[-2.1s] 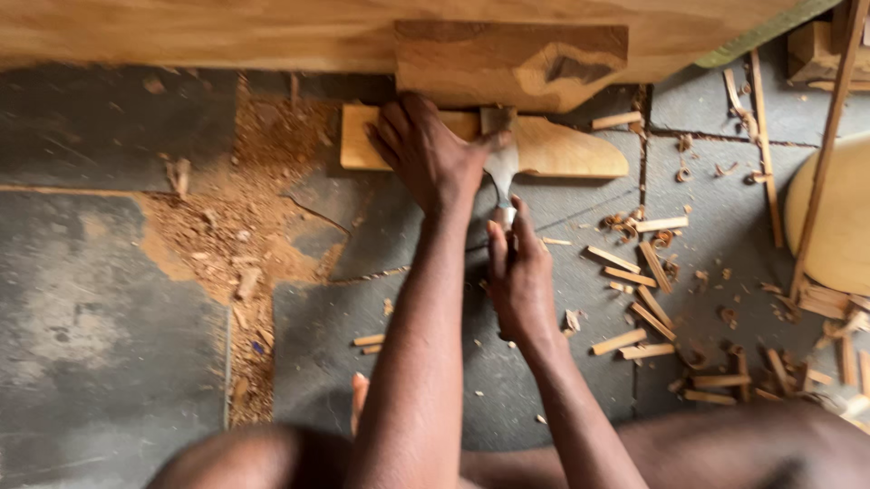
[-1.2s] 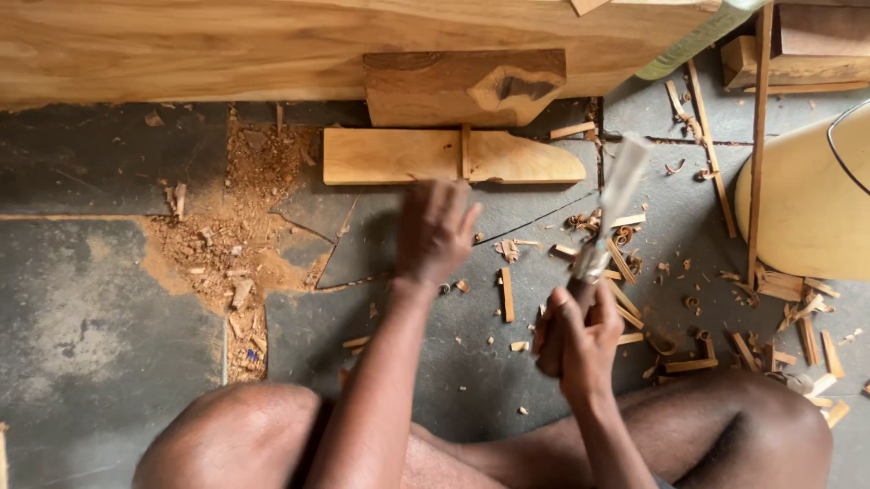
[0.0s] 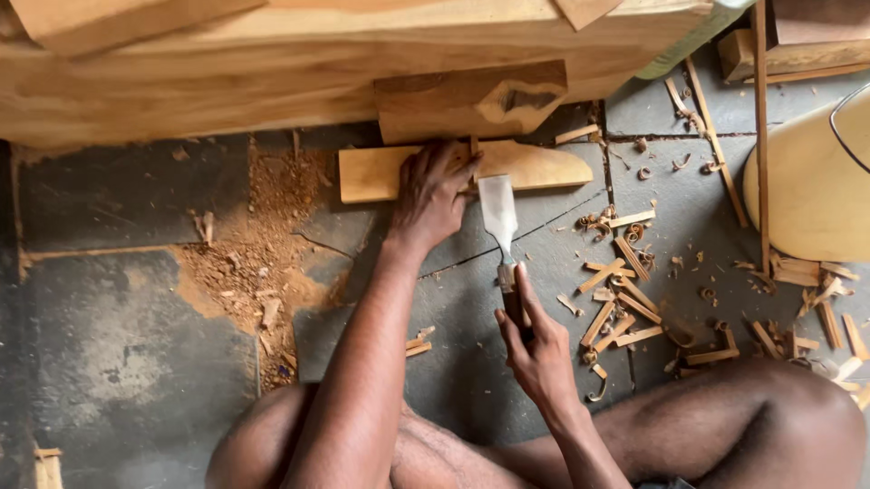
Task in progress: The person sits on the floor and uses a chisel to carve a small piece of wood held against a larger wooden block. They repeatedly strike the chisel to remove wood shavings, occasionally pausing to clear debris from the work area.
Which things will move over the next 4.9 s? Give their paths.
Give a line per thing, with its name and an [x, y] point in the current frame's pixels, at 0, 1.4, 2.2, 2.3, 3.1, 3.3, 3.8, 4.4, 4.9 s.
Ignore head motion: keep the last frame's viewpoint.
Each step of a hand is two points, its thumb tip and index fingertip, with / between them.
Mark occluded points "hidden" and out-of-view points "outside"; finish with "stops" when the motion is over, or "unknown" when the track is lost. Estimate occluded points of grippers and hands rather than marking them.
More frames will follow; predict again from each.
wide chisel with dark wooden handle: [507, 265] [501, 273] [495, 242] [494, 242] [483, 226] [587, 238] [508, 265] [501, 256] [494, 222]
left hand: [467, 203]/[483, 159] [497, 225]/[476, 153] [489, 183]/[397, 138] [486, 180]/[397, 138] [479, 165]/[392, 129] [476, 175]/[396, 130] [480, 171]/[419, 148] [492, 194]/[414, 135] [492, 163]/[400, 139]
right hand: [500, 319]/[525, 266] [497, 320]/[516, 269] [489, 289]/[512, 240] [491, 294]/[514, 248] [474, 266]/[501, 216] [547, 276]/[604, 241] [504, 317]/[523, 265] [500, 297]/[518, 246] [491, 266]/[508, 219]

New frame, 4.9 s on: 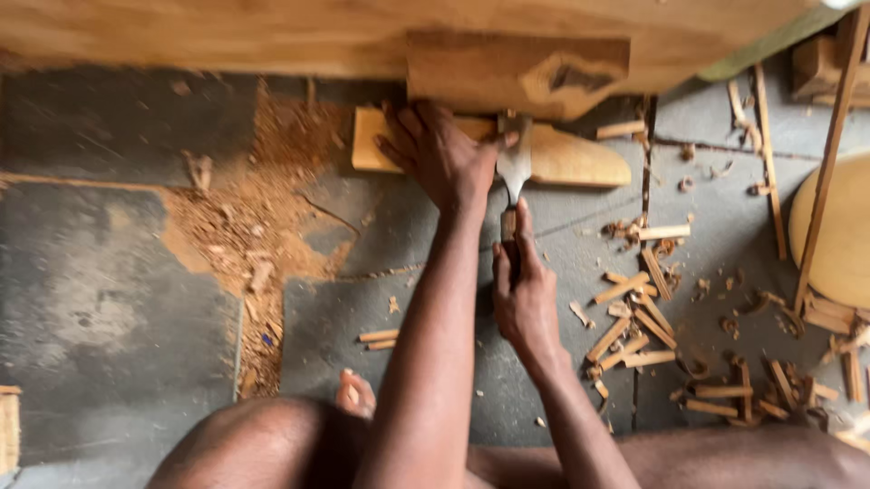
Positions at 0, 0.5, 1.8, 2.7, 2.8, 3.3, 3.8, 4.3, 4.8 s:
wide chisel with dark wooden handle: [513, 206] [568, 242] [534, 255] [518, 225] [518, 224] [503, 198] [620, 265] [594, 257] [542, 256]
left hand: [518, 140]/[418, 99] [548, 135]/[502, 116] [495, 137]/[487, 133] [529, 184]/[445, 104] [531, 176]/[441, 101] [516, 150]/[438, 96] [506, 143]/[507, 142] [507, 152]/[493, 150] [508, 137]/[491, 135]
right hand: [503, 255]/[529, 205] [546, 294]/[591, 245] [526, 309]/[552, 258] [513, 276]/[536, 225] [509, 269]/[535, 214] [494, 239]/[525, 189] [597, 314]/[641, 266] [575, 313]/[614, 262] [536, 308]/[560, 253]

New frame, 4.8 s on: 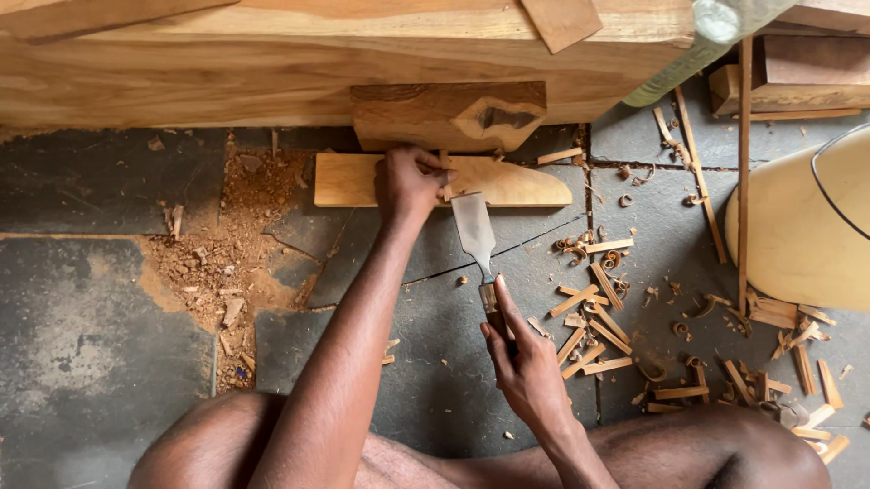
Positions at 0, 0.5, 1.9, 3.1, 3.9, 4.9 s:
wide chisel with dark wooden handle: [487, 278] [475, 280] [463, 255] [473, 285] [463, 261] [576, 273]
small thin brown wood strip: [444, 177] [447, 172] [455, 163] [453, 176] [461, 167] [461, 167]
left hand: [453, 172]/[437, 172] [457, 169]/[440, 167] [466, 206]/[379, 152] [459, 176]/[427, 178] [470, 203]/[384, 139] [441, 198]/[426, 187]
right hand: [484, 329]/[503, 275] [472, 332]/[491, 279] [459, 299]/[481, 250] [468, 336]/[488, 285] [457, 309]/[477, 261] [532, 300]/[585, 263]

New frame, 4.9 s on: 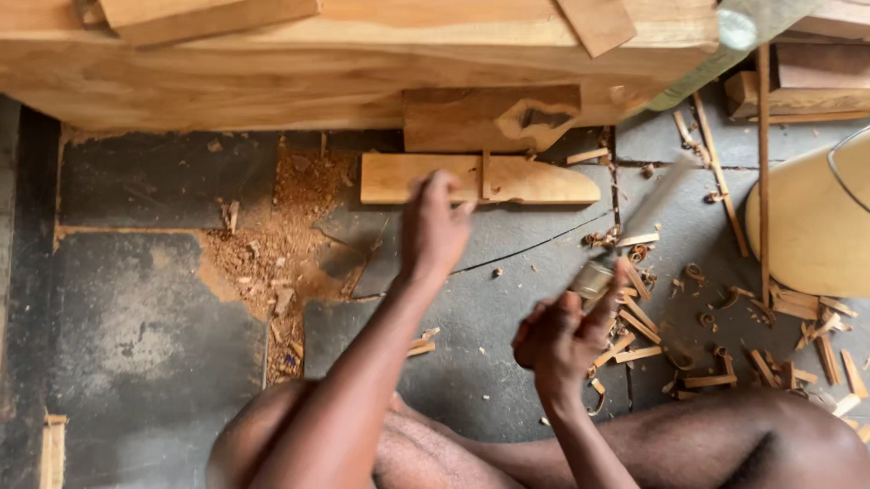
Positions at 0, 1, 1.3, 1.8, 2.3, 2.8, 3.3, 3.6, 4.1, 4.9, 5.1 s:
wide chisel with dark wooden handle: [602, 264] [505, 267] [502, 270] [500, 268] [493, 261] [493, 229] [495, 222] [594, 258] [552, 268] stops
left hand: [471, 197]/[457, 186] [476, 178]/[468, 155] [476, 181]/[467, 155] [486, 224]/[418, 146] [486, 209]/[420, 169] [488, 176]/[407, 142] [467, 189]/[422, 166] [487, 179]/[467, 165] [480, 189]/[466, 181] [445, 197]/[448, 195] [466, 204]/[467, 165]
right hand: [562, 288]/[610, 255] [499, 316]/[518, 268] [499, 315]/[516, 268] [499, 314]/[515, 266] [490, 306]/[507, 258] [489, 265]/[505, 224] [489, 258]/[512, 215] [580, 304]/[615, 263] [546, 311]/[571, 269] [540, 312]/[566, 268] [538, 312]/[562, 267]

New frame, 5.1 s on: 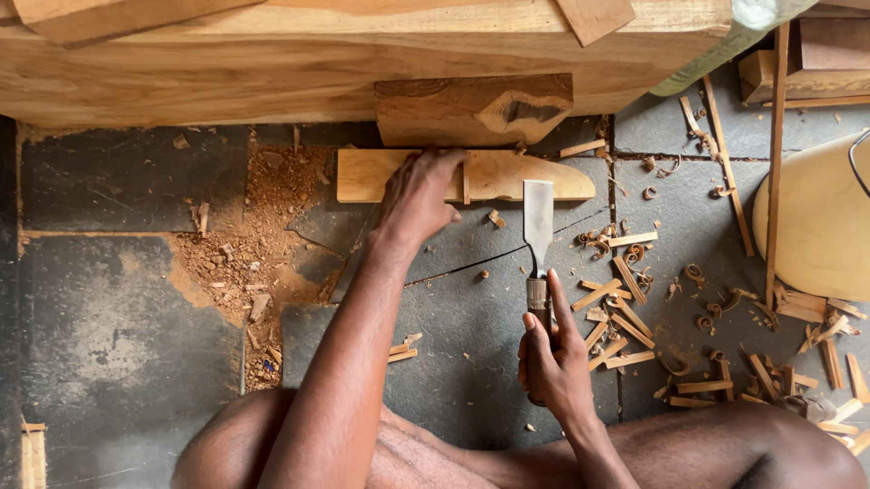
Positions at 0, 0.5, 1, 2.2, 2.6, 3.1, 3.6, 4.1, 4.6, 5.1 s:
wide chisel with dark wooden handle: [538, 273] [517, 277] [512, 278] [498, 280] [490, 280] [473, 233] [553, 233] [510, 276] [494, 277] [489, 276]
left hand: [456, 203]/[458, 161] [465, 199]/[473, 154] [471, 209]/[466, 157] [478, 227]/[456, 158] [484, 226]/[418, 160] [471, 173]/[428, 167] [451, 173]/[417, 151] [479, 169]/[461, 173] [478, 167]/[463, 173] [488, 183]/[443, 153]
right hand: [527, 322]/[556, 273] [510, 326]/[529, 275] [506, 328]/[524, 277] [494, 322]/[514, 273] [488, 324]/[506, 274] [465, 271]/[486, 224] [531, 272]/[570, 226] [504, 326]/[519, 276] [491, 327]/[505, 276] [484, 318]/[499, 271]

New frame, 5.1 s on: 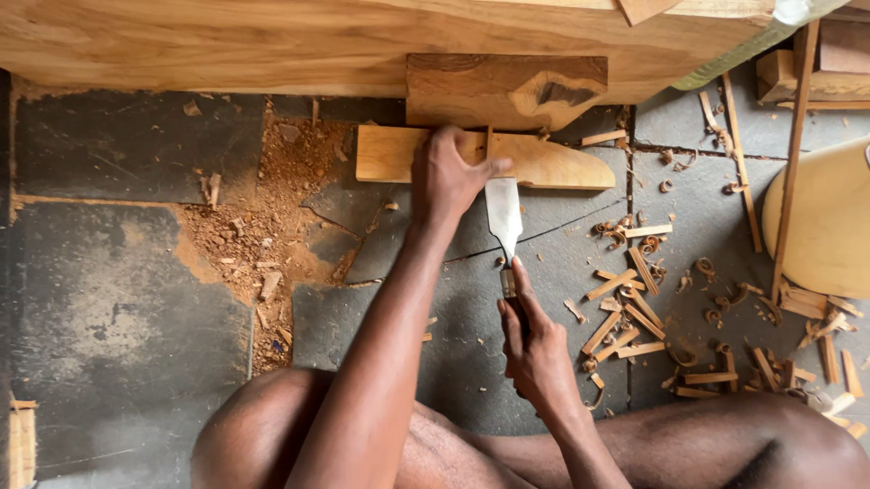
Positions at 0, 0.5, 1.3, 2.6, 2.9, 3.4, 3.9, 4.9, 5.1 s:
wide chisel with dark wooden handle: [508, 264] [506, 258] [541, 217] [576, 257] [558, 252] [548, 253] [532, 254] [519, 235] [517, 211]
left hand: [509, 168]/[461, 135] [502, 201]/[421, 125] [470, 152]/[430, 130] [476, 200]/[475, 131] [469, 185]/[456, 139] [499, 186]/[495, 157] [501, 188]/[489, 145] [499, 184]/[483, 129] [499, 185]/[484, 127]
right hand: [503, 307]/[518, 259] [502, 303]/[516, 258] [525, 252]/[560, 204] [565, 306]/[595, 260] [548, 305]/[576, 254] [539, 305]/[564, 254] [525, 303]/[544, 252] [511, 272]/[534, 219] [507, 249]/[532, 201]

